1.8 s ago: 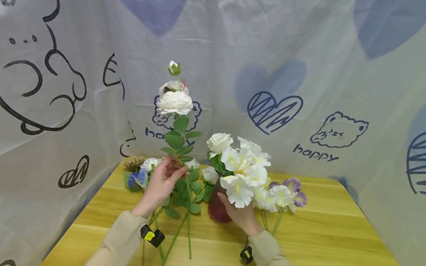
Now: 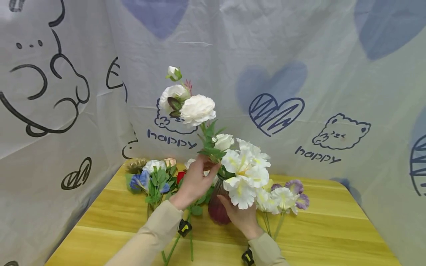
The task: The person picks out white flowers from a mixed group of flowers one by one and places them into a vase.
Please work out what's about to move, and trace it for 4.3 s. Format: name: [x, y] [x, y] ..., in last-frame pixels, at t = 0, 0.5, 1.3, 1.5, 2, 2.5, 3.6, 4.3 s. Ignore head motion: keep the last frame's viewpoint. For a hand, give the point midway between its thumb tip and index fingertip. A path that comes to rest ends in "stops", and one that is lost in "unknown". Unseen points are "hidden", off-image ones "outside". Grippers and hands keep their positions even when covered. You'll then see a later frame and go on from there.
white peony stem with two blooms and a bud: [199, 117] [189, 116] [222, 131] [218, 134] [219, 139] [226, 145] stops
left hand: [217, 162] [213, 158] [220, 161] [220, 160] [221, 160] [224, 162] [189, 171] [156, 187]

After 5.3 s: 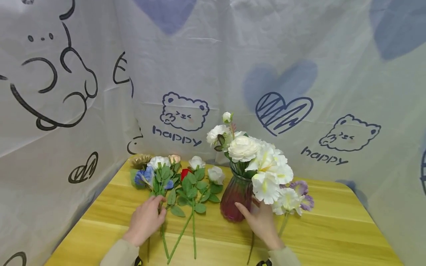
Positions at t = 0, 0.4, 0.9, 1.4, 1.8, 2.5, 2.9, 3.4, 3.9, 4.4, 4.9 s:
white rose with leafy stem: [160, 171] [160, 171] [162, 171] [162, 171] [163, 170] [163, 164] [161, 157] [154, 141] [154, 124] [151, 93] [145, 80]
left hand: [167, 201] [166, 205] [167, 202] [167, 195] [169, 189] [170, 187] [169, 183] [168, 176] [171, 164] [181, 145] [195, 133]
right hand: [242, 189] [240, 187] [240, 188] [239, 188] [239, 189] [238, 189] [236, 187] [238, 187] [232, 190] stops

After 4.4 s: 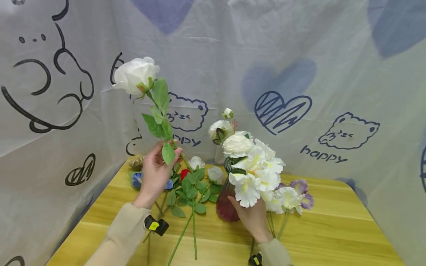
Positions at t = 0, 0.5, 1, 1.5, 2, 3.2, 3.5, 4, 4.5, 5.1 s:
white rose with leafy stem: [148, 95] [142, 81] [177, 96] [195, 106] [209, 116] [224, 123] [236, 115] [228, 128] [236, 123] [236, 121]
left hand: [180, 146] [194, 134] [212, 141] [221, 147] [228, 155] [231, 157] [232, 153] [229, 164] [232, 154] [233, 156]

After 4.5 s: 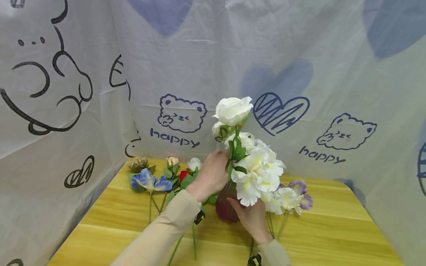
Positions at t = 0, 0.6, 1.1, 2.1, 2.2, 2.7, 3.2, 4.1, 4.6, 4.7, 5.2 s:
white rose with leafy stem: [235, 124] [235, 122] [219, 131] [219, 128] [220, 124] [236, 128] [233, 140] stops
left hand: [231, 155] [231, 157] [230, 162] [225, 148] [225, 146] [235, 151] [236, 161] [236, 164] [208, 159] [202, 163] [192, 189]
right hand: [232, 190] [234, 188] [233, 190] [234, 189] [233, 189] [232, 190] [233, 190] [233, 190] [235, 191] [237, 191] [239, 211]

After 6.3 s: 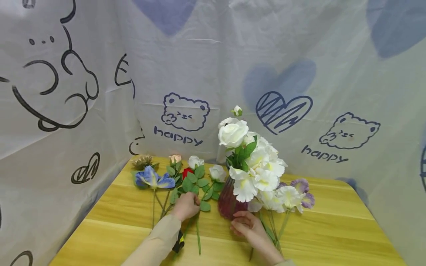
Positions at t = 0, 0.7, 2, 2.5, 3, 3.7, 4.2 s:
large white rose with leafy stem: [196, 174] [196, 173] [187, 131] [210, 122] [216, 87] [238, 111] [243, 139]
left hand: [198, 202] [196, 195] [193, 167] [208, 156] [222, 137] [237, 148] [235, 164]
right hand: [231, 214] [234, 215] [243, 208] [245, 198] stops

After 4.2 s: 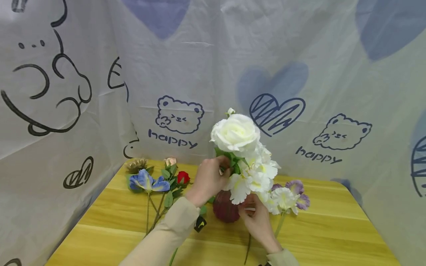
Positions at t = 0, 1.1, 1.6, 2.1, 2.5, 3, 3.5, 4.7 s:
large white rose with leafy stem: [235, 141] [233, 158] [232, 146] [236, 150] [241, 153] stops
left hand: [229, 166] [227, 165] [226, 162] [230, 163] [230, 166] [200, 175] [189, 208] [185, 210]
right hand: [238, 199] [239, 201] [239, 201] [239, 201] [239, 201] [241, 192] [229, 183] [239, 186]

